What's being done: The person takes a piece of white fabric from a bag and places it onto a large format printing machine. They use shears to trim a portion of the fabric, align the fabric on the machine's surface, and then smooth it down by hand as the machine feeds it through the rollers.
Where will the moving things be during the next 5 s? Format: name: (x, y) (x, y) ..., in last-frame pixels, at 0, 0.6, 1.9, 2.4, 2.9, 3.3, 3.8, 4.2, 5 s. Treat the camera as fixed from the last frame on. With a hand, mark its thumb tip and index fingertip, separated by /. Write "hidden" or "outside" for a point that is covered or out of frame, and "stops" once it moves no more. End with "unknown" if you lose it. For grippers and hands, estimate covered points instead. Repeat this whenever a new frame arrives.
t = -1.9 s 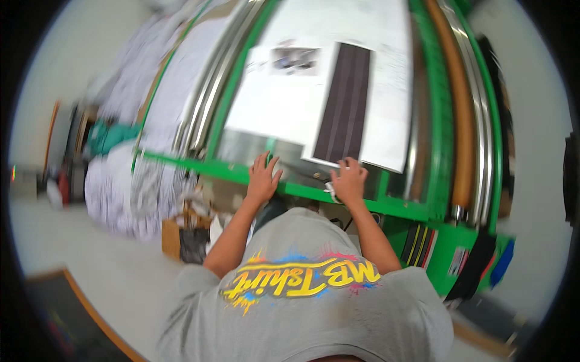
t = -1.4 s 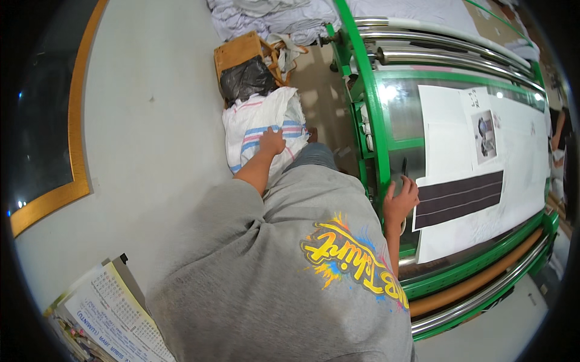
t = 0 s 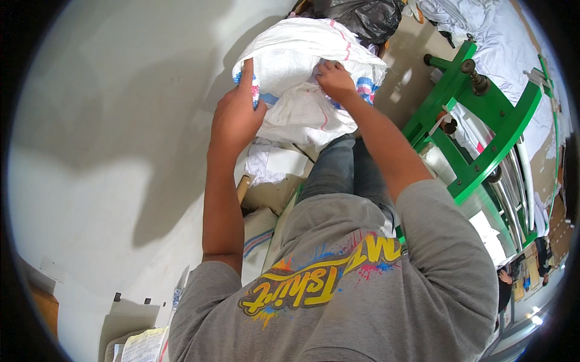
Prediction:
white fabric piece: hidden hidden hidden hidden hidden hidden (300, 121) (339, 119) (502, 323)
white woven sack with blue and pink stripes: (306, 80) (334, 84) (306, 139) (276, 98) (279, 104) (266, 105) (265, 113) (275, 105) (363, 107)
white fabric scrap: hidden (343, 122) (403, 27) (340, 51) (367, 56) (367, 56) (367, 56) hidden hidden
left hand: (260, 102)/(244, 60) (287, 122)/(295, 90) (313, 74)/(298, 20) (234, 119)/(229, 108) (262, 166)/(230, 123) (233, 178)/(238, 177) (247, 178)/(246, 175) (249, 174)/(247, 166) unknown
right hand: (323, 83)/(317, 75) (352, 217)/(356, 206) (496, 39)/outside (324, 76)/(322, 65) (288, 129)/(275, 122) (276, 125)/(267, 120) (307, 123)/(304, 112) (346, 101)/(342, 94) (479, 327)/(492, 323)

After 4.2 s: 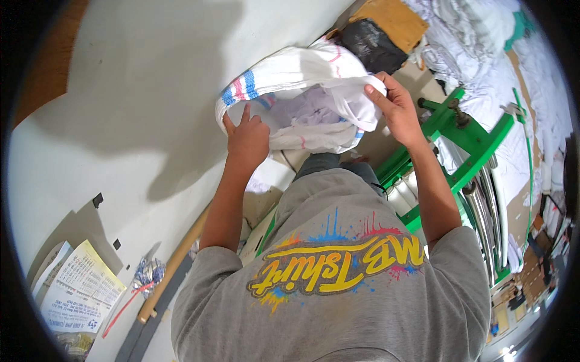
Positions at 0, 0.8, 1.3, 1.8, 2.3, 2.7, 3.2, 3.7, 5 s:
white fabric piece: (357, 100) (505, 255) (458, 337) (455, 319) (422, 303) (402, 275) (408, 266) (405, 278) (408, 271)
white woven sack with blue and pink stripes: (297, 98) (367, 114) (367, 114) (367, 114) hidden hidden hidden hidden hidden
left hand: (261, 145)/(261, 139) (555, 221)/(553, 219) (474, 341)/(483, 339) (479, 353)/(482, 352) (440, 338)/(445, 337) (406, 300)/(411, 306) (420, 234)/(429, 228) (415, 251)/(428, 244) (438, 270)/(439, 270)
right hand: (366, 86)/(361, 85) (478, 290)/(490, 285) (449, 349)/(452, 353) (394, 277)/(400, 269) (372, 279)/(373, 272) (365, 267)/(363, 260) (362, 262)/(359, 259) (353, 276)/(354, 275) (397, 294)/(396, 294)

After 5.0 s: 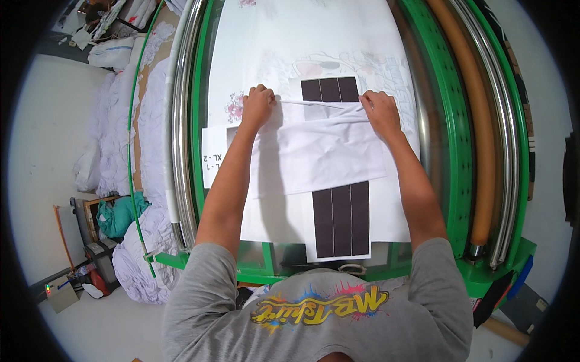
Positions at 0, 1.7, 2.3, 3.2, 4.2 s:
left hand: (275, 103)/(273, 99) (279, 119)/(275, 114) (270, 112)/(264, 109) (280, 107)/(275, 101) (272, 99)/(270, 99)
right hand: (362, 106)/(364, 102) (363, 105)/(365, 104) (350, 85)/(352, 80) (357, 85)/(358, 81) (362, 84)/(363, 82)

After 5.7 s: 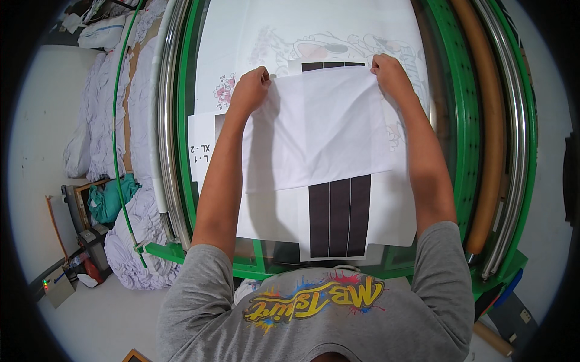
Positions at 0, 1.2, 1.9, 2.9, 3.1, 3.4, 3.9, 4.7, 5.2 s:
white fabric piece: (319, 129) (319, 126) (324, 281) (323, 196) (316, 195) (317, 191) (313, 190) (309, 200) (309, 200)
large shears with white-wrapped handles: hidden hidden (326, 268) (326, 268) (326, 268) (326, 268) (326, 268) (323, 266) (309, 284)
left hand: (268, 81)/(265, 81) (271, 82)/(268, 77) (237, 284)/(230, 277) (269, 164)/(255, 149) (260, 214)/(244, 212) (260, 221)/(249, 222) (255, 217)/(245, 209) (288, 231)/(276, 193) (290, 244)/(292, 231)
right hand: (374, 67)/(377, 68) (376, 64)/(373, 65) (416, 277)/(414, 273) (384, 177)/(395, 163) (383, 213)/(391, 207) (376, 220)/(381, 215) (372, 221)/(383, 213) (349, 269)/(348, 265) (313, 297)/(318, 287)

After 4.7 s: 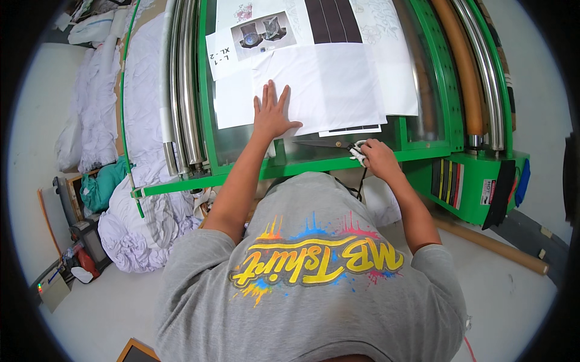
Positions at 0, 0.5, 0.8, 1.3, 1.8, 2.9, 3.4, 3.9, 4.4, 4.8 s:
large shears with white-wrapped handles: (343, 146) (332, 176) (326, 163) (326, 162) (324, 156) (319, 136) (318, 123) (317, 110) (315, 96) (313, 80)
left hand: (300, 126)/(286, 89) (305, 138)/(304, 122) (306, 135)/(303, 127) (308, 132)/(309, 127) (306, 135)/(306, 130) (302, 132)/(300, 130) (301, 133)/(296, 131) (301, 137)/(300, 134) stops
right hand: (367, 160)/(364, 154) (337, 201)/(338, 192) (324, 187)/(326, 182) (323, 183)/(325, 179) (318, 176)/(324, 175) (313, 154)/(317, 160) (314, 142)/(319, 150) (312, 130)/(318, 138) (309, 115)/(316, 123) (309, 97)/(315, 107)

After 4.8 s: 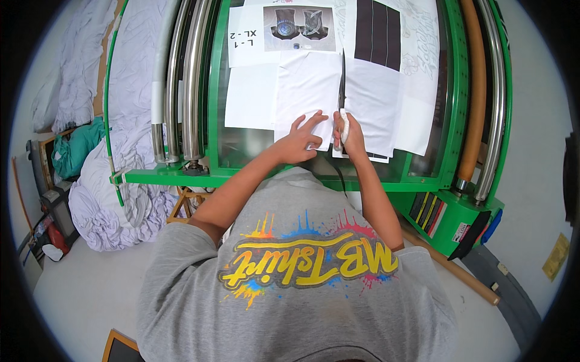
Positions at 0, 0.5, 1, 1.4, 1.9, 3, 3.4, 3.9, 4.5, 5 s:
white fabric piece: (343, 101) (353, 103) (366, 107) (366, 107) (366, 107) (366, 107) (366, 107) (366, 107) (361, 110) (377, 125)
white woven sack with blue and pink stripes: hidden hidden hidden hidden (247, 248) (260, 264) (254, 254) hidden hidden hidden
large shears with white-wrapped handles: (343, 98) (343, 93) (338, 115) (315, 149) (315, 154) stops
white fabric offcut: (306, 98) (305, 96) (277, 92) (221, 120) (255, 149) hidden hidden hidden hidden hidden
left hand: (312, 155)/(313, 151) (313, 154)/(309, 152) (240, 104)/(244, 102) (215, 102)/(215, 104) (219, 135)/(222, 135) (259, 256)/(250, 259) (253, 187)/(234, 182) (334, 110)/(328, 92) (335, 66)/(334, 63) (358, 135)/(358, 124)
right hand: (333, 113)/(333, 123) (331, 107)/(333, 118) (326, 139)/(334, 137) (328, 172)/(332, 152) (341, 143)/(342, 139) (286, 217)/(283, 210) (344, 141)/(351, 121) (361, 130)/(371, 115) (395, 81)/(396, 81) (367, 127)/(358, 129)

